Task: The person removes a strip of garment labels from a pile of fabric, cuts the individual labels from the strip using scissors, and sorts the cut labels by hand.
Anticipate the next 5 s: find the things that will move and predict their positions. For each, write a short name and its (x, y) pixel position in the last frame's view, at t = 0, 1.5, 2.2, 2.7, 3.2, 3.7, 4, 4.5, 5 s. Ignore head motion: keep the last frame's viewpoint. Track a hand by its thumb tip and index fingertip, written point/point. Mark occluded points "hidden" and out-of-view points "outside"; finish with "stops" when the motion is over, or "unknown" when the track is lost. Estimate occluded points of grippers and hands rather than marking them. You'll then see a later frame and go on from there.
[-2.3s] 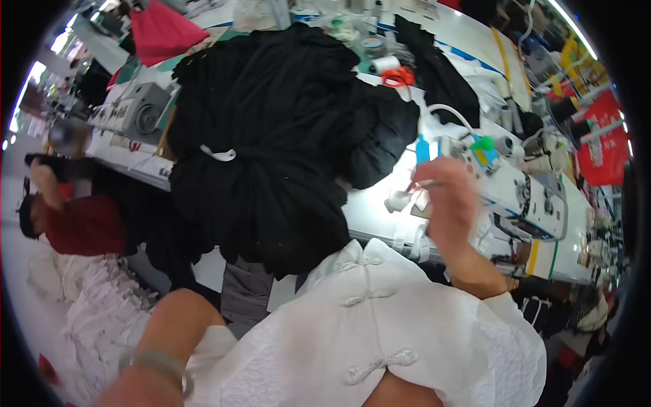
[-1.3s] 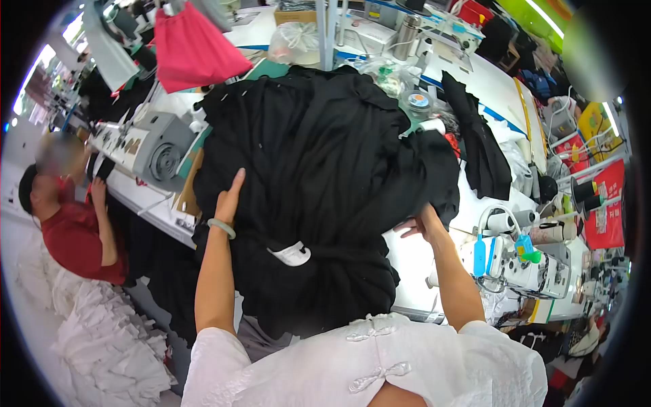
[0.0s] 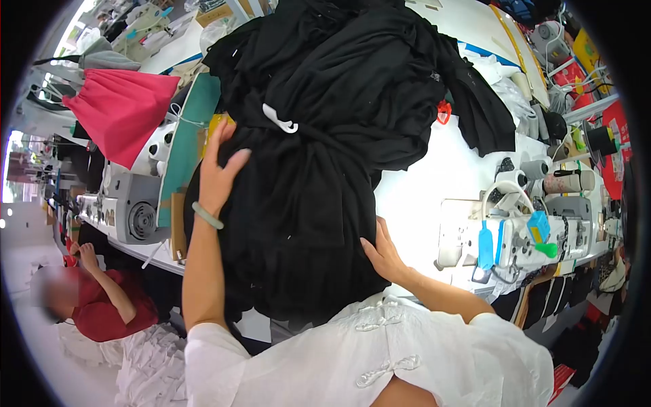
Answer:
bundle of black garments: (310, 153) (319, 170) (313, 171) stops
black fabric tie with white tags: (305, 132) (305, 132) (289, 205) (360, 176) (303, 153) (287, 119) (290, 123) (399, 243) (408, 300)
left hand: (247, 151)/(225, 120) (248, 168)/(236, 156) (235, 156)/(236, 138) (229, 136)/(226, 156) (201, 118)/(198, 152) (227, 60)/(222, 82) (234, 94)/(225, 114) (282, 145)/(281, 138) (138, 185)/(137, 185)
right hand: (361, 240)/(369, 215) (369, 214)/(375, 198) (299, 348)/(309, 339) (480, 293)/(449, 280) (394, 105)/(376, 121) (306, 138)/(310, 103) (293, 129)/(311, 130) (467, 139)/(411, 157) (433, 292)/(439, 297)

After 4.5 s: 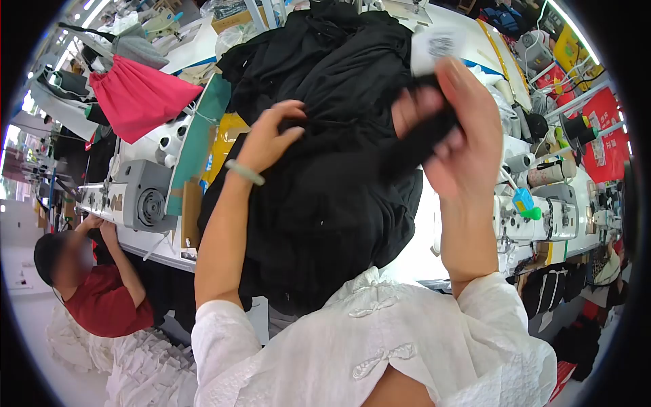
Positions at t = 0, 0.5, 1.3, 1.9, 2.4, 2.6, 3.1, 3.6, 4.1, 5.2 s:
bundle of black garments: (325, 153) (325, 153) (330, 180) (362, 207) stops
black fabric tie with white tags: (417, 142) (414, 256) (427, 266) (436, 271) (439, 332) (395, 345) (333, 335) (317, 340) (337, 339) (337, 339)
left hand: (302, 128)/(302, 123) (162, 158)/(161, 159) (329, 227)/(348, 205) (414, 252)/(422, 248) (406, 345)/(404, 343) (329, 370)/(326, 366) (261, 348)/(257, 341) (348, 336)/(343, 330) (388, 308)/(392, 304) unknown
right hand: (441, 71)/(418, 88) (435, 265)/(440, 270) (479, 325)/(481, 326) (469, 312)/(469, 312) (465, 325)/(466, 322) (442, 328)/(440, 324) (390, 345)/(381, 343) (373, 345)/(363, 344) (472, 301)/(470, 299) unknown

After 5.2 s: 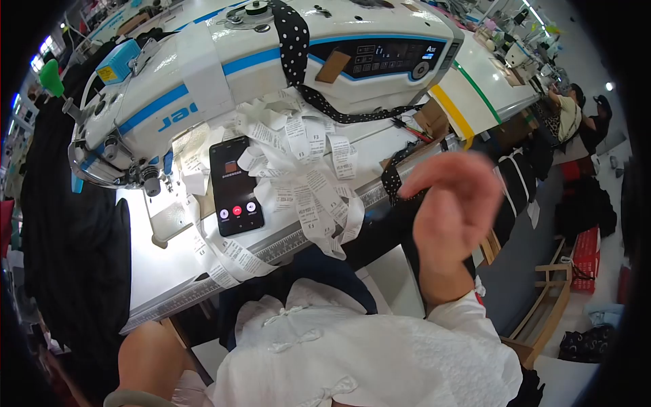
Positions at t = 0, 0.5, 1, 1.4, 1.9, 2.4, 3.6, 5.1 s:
smartphone: (236, 186) (236, 186) (236, 186) (236, 186) (236, 186) (236, 186) (217, 190) (147, 243)
short white label strip: (226, 259) (226, 259) (226, 259) (234, 257) (196, 267) (240, 259) (214, 285) (206, 259)
long tangled white label strip: (305, 168) (305, 168) (305, 168) (299, 169) (297, 160) (283, 154) (283, 156) (240, 182)

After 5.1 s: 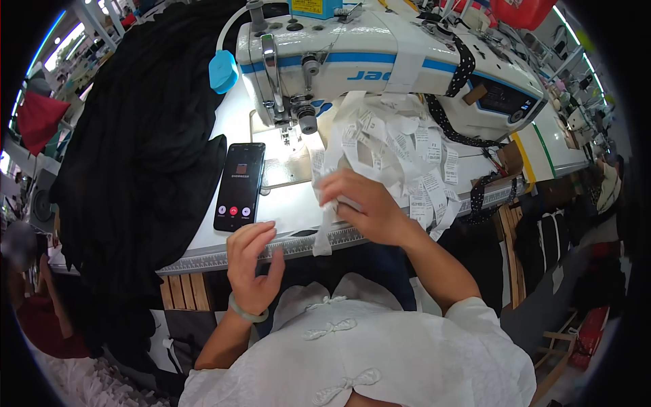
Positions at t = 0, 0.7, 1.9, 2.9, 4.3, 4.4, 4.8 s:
short white label strip: (325, 214) (324, 248) (380, 292) (469, 284) (450, 301) stops
long tangled white label strip: (397, 153) (415, 151) (368, 147) (368, 147) (368, 147) (368, 147) (361, 151)
left hand: (278, 252)/(272, 232) (295, 300)/(300, 289) (368, 308)/(360, 304) (455, 279)/(463, 271) (371, 282)/(376, 272) (355, 282)/(359, 272) (315, 275)/(322, 265)
right hand: (337, 211)/(329, 205) (416, 163)/(414, 122) (421, 254)/(421, 203) (505, 305)/(500, 298) (436, 258)/(433, 251) (425, 243)/(419, 237) (392, 168)/(383, 149)

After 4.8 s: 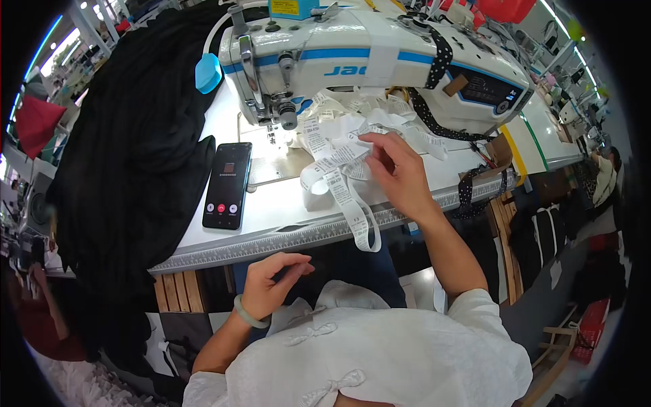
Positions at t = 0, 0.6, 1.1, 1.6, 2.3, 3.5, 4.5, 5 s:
long tangled white label strip: (346, 148) (344, 149) (345, 153) (335, 157) (342, 152) (330, 183) (327, 180) (307, 200)
left hand: (301, 269)/(307, 259) (293, 221)/(291, 205) (302, 180)/(295, 182) (275, 180)/(271, 172) (329, 235)/(331, 206) (234, 289)/(238, 281) (297, 228)/(304, 216) (208, 242)/(206, 227)
right hand: (373, 161)/(364, 143) (360, 165)/(355, 156) (348, 193)/(353, 161) (350, 191)/(351, 163) (374, 212)/(372, 194) (388, 136)/(378, 126) (414, 179)/(413, 174) (441, 171)/(439, 164)

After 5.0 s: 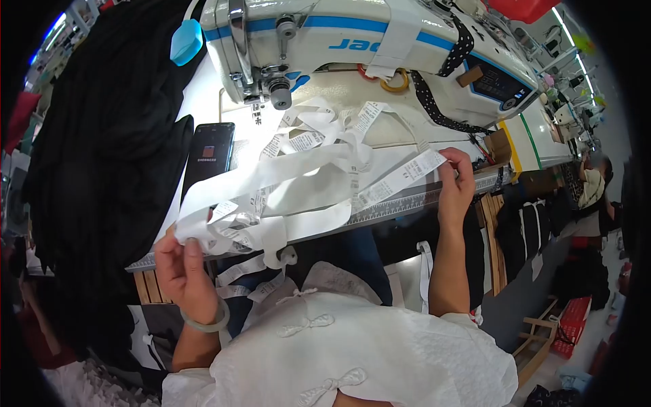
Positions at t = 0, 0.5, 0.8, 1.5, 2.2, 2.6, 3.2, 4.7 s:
long tangled white label strip: (295, 188) (236, 225) (212, 285) (238, 301) (186, 328) (205, 312) (160, 344) (238, 302)
left hand: (186, 244)/(182, 226) (92, 300)/(96, 276) (78, 306)/(77, 287) (170, 311)/(176, 312) (68, 331)/(73, 325) (75, 339)/(80, 336) (55, 366)/(51, 354) (125, 355)/(119, 354)
right hand: (443, 163)/(442, 156) (500, 151)/(498, 142) (528, 160)/(523, 149) (415, 245)/(414, 236) (341, 243)/(337, 239) (418, 240)/(416, 237) (200, 319)/(169, 315) (474, 208)/(464, 204)

